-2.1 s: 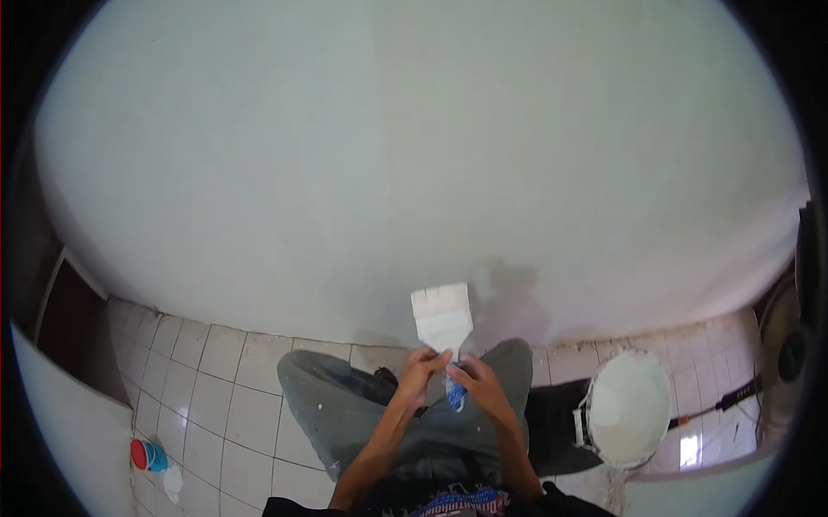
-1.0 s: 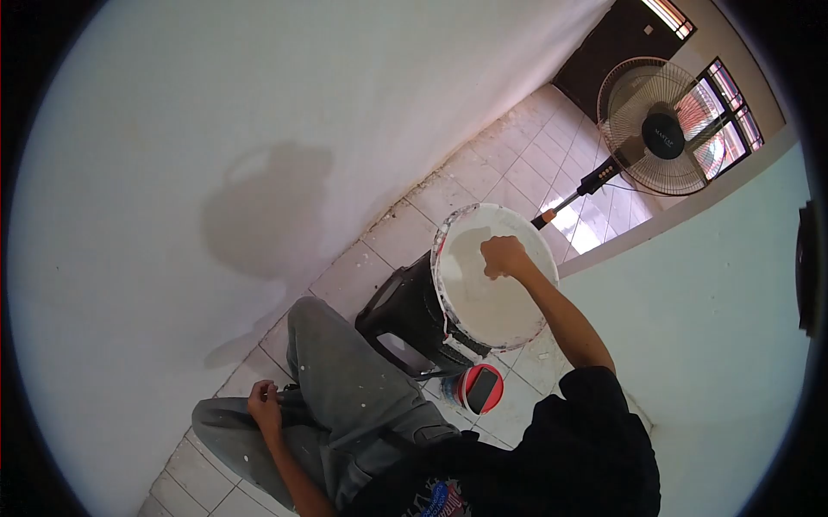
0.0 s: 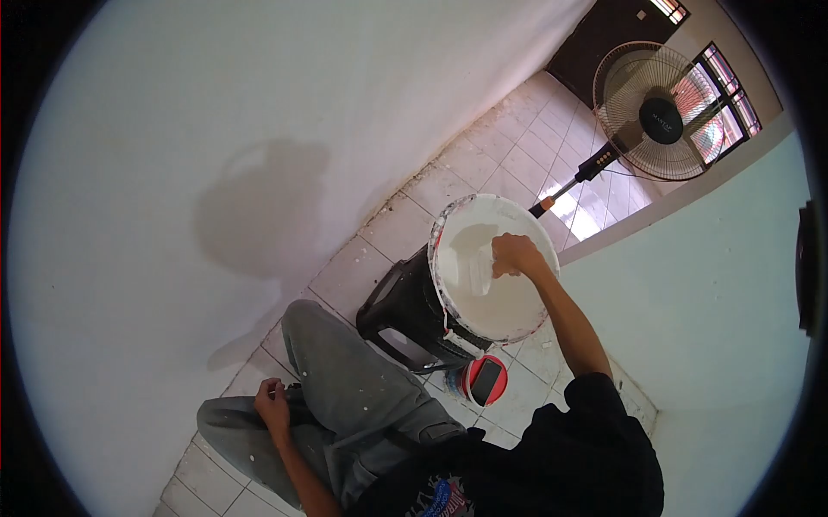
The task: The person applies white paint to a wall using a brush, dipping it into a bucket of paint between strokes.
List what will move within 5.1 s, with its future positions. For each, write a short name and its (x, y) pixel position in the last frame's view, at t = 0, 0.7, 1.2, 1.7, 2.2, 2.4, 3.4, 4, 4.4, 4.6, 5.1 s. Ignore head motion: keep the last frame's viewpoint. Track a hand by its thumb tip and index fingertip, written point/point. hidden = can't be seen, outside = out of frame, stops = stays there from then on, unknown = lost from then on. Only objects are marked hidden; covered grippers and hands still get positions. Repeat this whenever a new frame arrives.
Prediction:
wide paintbrush with blue handle: (481, 268) (506, 274) (539, 310) (551, 306) (549, 308) (543, 308) (549, 319) (547, 320) (460, 266) (234, 317) (195, 381)
left hand: (278, 385)/(278, 383) (277, 383)/(276, 379) (282, 378)/(280, 375) (281, 378)/(280, 375) (279, 377)/(279, 374) (279, 378)/(279, 375) (279, 378)/(278, 374) (280, 377)/(278, 374) (262, 383)/(264, 377) (226, 390)/(232, 377) (190, 377)/(199, 375)
right hand: (503, 273)/(507, 267) (520, 289)/(531, 284) (546, 334)/(561, 338) (550, 334)/(563, 342) (545, 335)/(559, 341) (544, 335)/(557, 341) (563, 331)/(552, 350) (561, 332)/(552, 352) (483, 288)/(472, 308) (268, 333)/(283, 357) (240, 375)/(247, 381)

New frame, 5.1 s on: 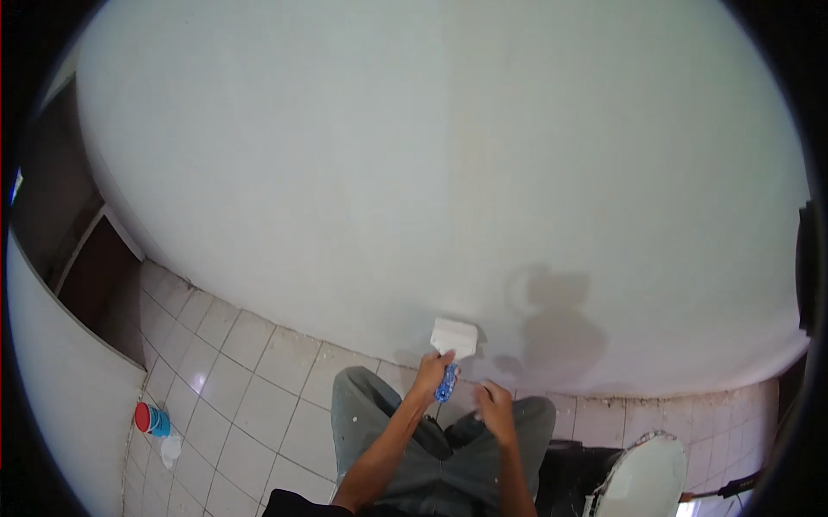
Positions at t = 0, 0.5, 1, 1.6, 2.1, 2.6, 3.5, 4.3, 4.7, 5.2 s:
wide paintbrush with blue handle: (452, 354) (462, 242) outside outside (450, 171) (449, 253) (446, 321) (445, 352) (438, 376) (431, 381)
left hand: (454, 349)/(457, 355) (466, 233)/(472, 247) outside outside (451, 151)/(456, 177) unknown
right hand: (481, 387)/(476, 393) (489, 408)/(483, 412) (483, 412)/(480, 414) (483, 414)/(483, 414) (482, 419)/(484, 421) unknown

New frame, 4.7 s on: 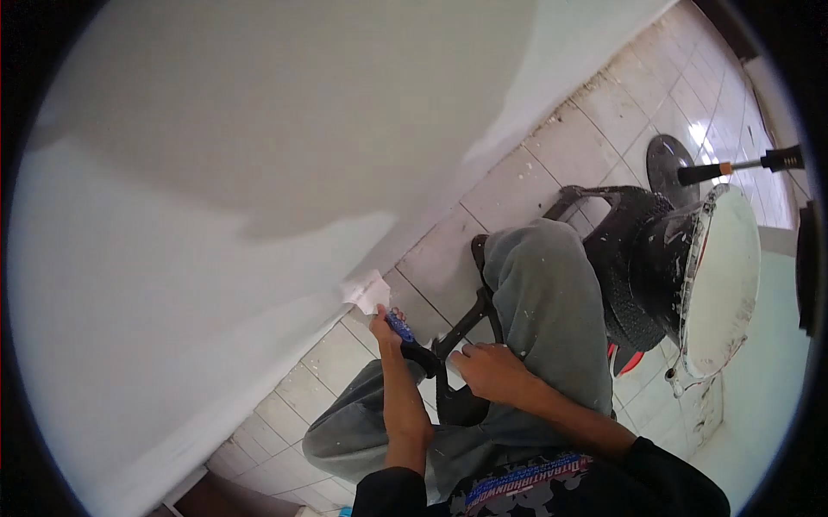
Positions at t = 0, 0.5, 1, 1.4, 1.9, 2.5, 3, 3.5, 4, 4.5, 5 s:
wide paintbrush with blue handle: (380, 306) (385, 300) (350, 333) (222, 485) (358, 344) hidden (223, 447) (368, 424) hidden hidden hidden
left hand: (375, 303)/(385, 306) (377, 295)/(386, 299) (338, 330)/(356, 341) (223, 496)/(241, 476) (348, 346)/(364, 348) unknown
right hand: (466, 373)/(460, 361) (474, 381)/(467, 367) (462, 394)/(455, 383) (454, 393)/(451, 385) (456, 381)/(453, 373) (456, 386)/(453, 377) (457, 418)/(450, 411) (382, 450)/(359, 447) unknown

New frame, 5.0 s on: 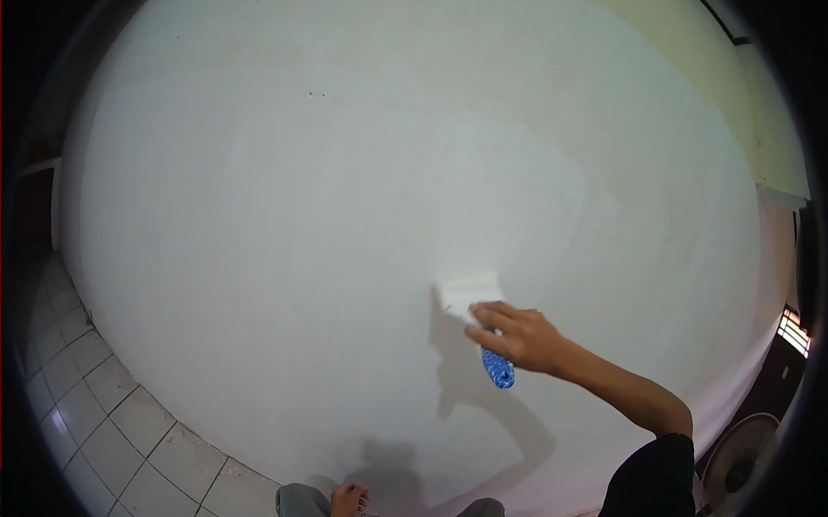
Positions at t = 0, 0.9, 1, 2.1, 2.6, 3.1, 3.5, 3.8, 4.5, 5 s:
wide paintbrush with blue handle: (480, 317) (431, 153) (426, 208) (520, 394) (616, 213) (505, 405) (611, 249) (490, 416) (596, 282) (440, 472)
left hand: (356, 485)/(364, 488) (357, 487)/(361, 491) (358, 487)/(362, 491) (396, 496)/(397, 498) (406, 500)/(405, 503) (410, 502)/(410, 504) (404, 504)/(406, 503) (409, 509)/(411, 507) (412, 510)/(415, 509) (406, 507)/(409, 506)
right hand: (488, 329)/(473, 323) (444, 171)/(425, 157) (435, 227)/(414, 216) (532, 403)/(519, 391) (609, 230)/(610, 218) (514, 421)/(503, 406) (604, 242)/(606, 243) (486, 434)/(483, 425) (586, 288)/(586, 281) (441, 486)/(434, 478)

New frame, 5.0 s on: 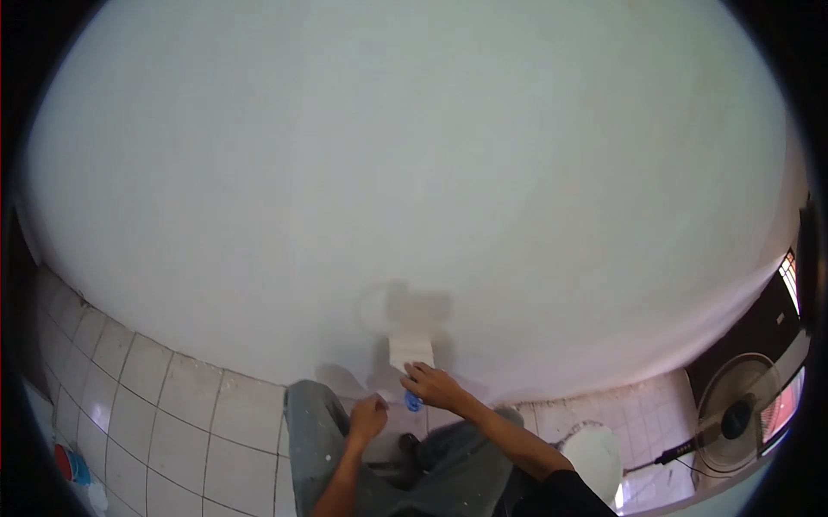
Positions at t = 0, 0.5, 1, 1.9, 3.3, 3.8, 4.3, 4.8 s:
wide paintbrush with blue handle: (413, 364) outside (407, 361) (605, 38) (500, 306) (405, 390) (385, 403) (449, 350)
left hand: (380, 409)/(384, 407) (379, 407)/(383, 404) (370, 407)/(374, 403) (377, 402)/(379, 402) (502, 297)/(503, 310) (404, 382)/(408, 393) (382, 394)/(387, 404) (447, 347)/(451, 360)
right hand: (415, 384)/(405, 374) outside (413, 378)/(400, 369) (596, 47)/(595, 25) (462, 414)/(461, 405) (477, 405)/(476, 398) (491, 398)/(490, 393) (493, 401)/(490, 397)

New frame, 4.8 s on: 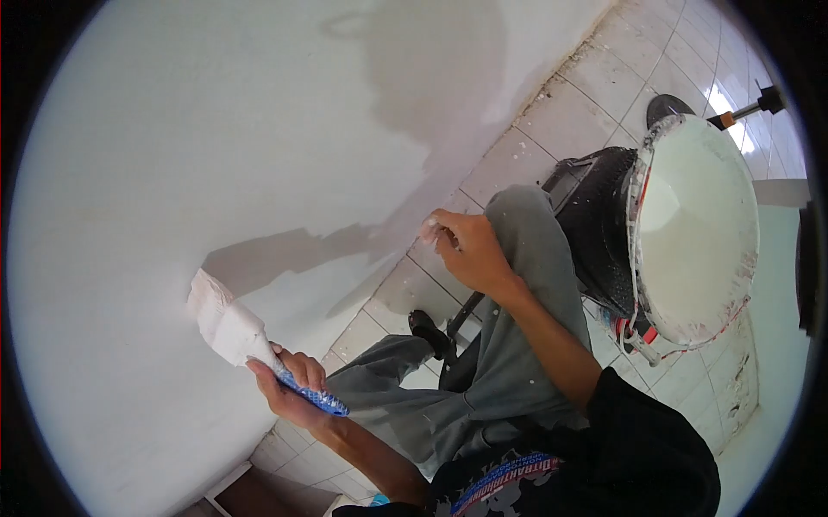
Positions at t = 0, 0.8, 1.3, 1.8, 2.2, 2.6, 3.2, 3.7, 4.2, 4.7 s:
wide paintbrush with blue handle: (261, 353) (402, 266) (135, 421) (267, 341) (212, 390) hidden (368, 331) (360, 361) (369, 399) (752, 262)
left hand: (252, 362)/(283, 342) (390, 260)/(406, 265) (118, 417)/(147, 408) (256, 346)/(296, 360) (197, 385)/(230, 397) unknown
right hand: (442, 233)/(431, 233) (445, 208)/(435, 210) (461, 216)/(460, 220) (469, 225)/(468, 231) (455, 231)/(454, 235) (452, 246)/(445, 250) (411, 338)/(399, 335) (371, 382)/(379, 373) (429, 417)/(378, 432) (763, 271)/(770, 256)

